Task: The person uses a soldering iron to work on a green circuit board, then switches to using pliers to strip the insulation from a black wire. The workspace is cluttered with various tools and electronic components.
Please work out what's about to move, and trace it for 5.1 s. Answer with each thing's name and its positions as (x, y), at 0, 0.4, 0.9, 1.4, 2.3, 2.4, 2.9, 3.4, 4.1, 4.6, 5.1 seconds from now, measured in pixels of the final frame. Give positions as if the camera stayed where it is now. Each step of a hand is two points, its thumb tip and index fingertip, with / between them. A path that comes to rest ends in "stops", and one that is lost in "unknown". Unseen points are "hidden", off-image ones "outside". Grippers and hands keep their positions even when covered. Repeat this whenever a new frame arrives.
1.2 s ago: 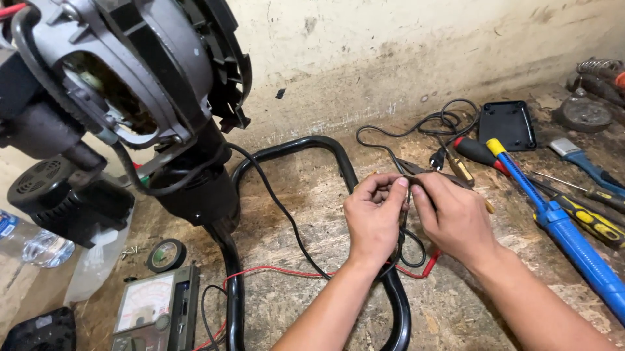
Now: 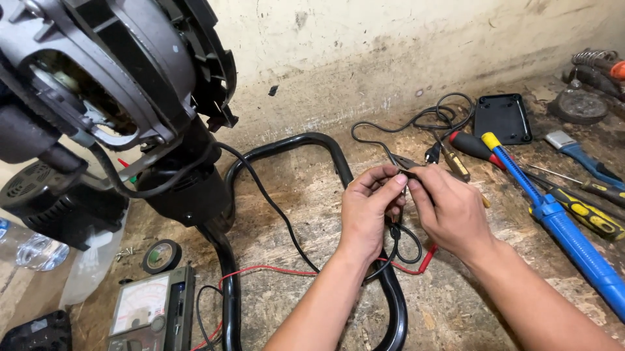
small dark wire cutter: (411, 175) (411, 176) (408, 176) (421, 169) (434, 158) (428, 163) (416, 176) (436, 156) (414, 172) stops
left hand: (404, 180)/(398, 173) (402, 178)/(399, 172) (401, 176)/(397, 172) (396, 173)/(392, 167) (394, 174)/(391, 168) (390, 174)/(387, 168) (397, 173)/(393, 167) (390, 170)/(389, 166) (397, 176)/(396, 169) stops
right hand: (408, 183)/(404, 176) (408, 181)/(403, 176) (408, 181)/(406, 176) (419, 174)/(413, 170) (432, 166)/(431, 159) (424, 170)/(424, 161) (412, 181)/(412, 174) (441, 162)/(440, 157) (413, 178)/(409, 173) stops

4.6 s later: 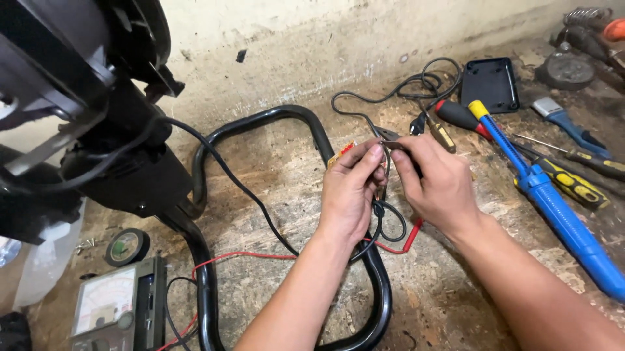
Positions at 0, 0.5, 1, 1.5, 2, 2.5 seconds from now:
small dark wire cutter: (398, 147) (395, 145) (407, 145) (379, 169) (380, 172) (384, 167)
left hand: (380, 151)/(379, 143) (381, 150)/(378, 142) (361, 142)/(365, 136) (349, 141)/(354, 134) stops
right hand: (394, 151)/(392, 146) (393, 152)/(391, 146) (405, 148)/(399, 145) (384, 171)/(381, 174) (381, 172)/(382, 177) (388, 169)/(384, 171)

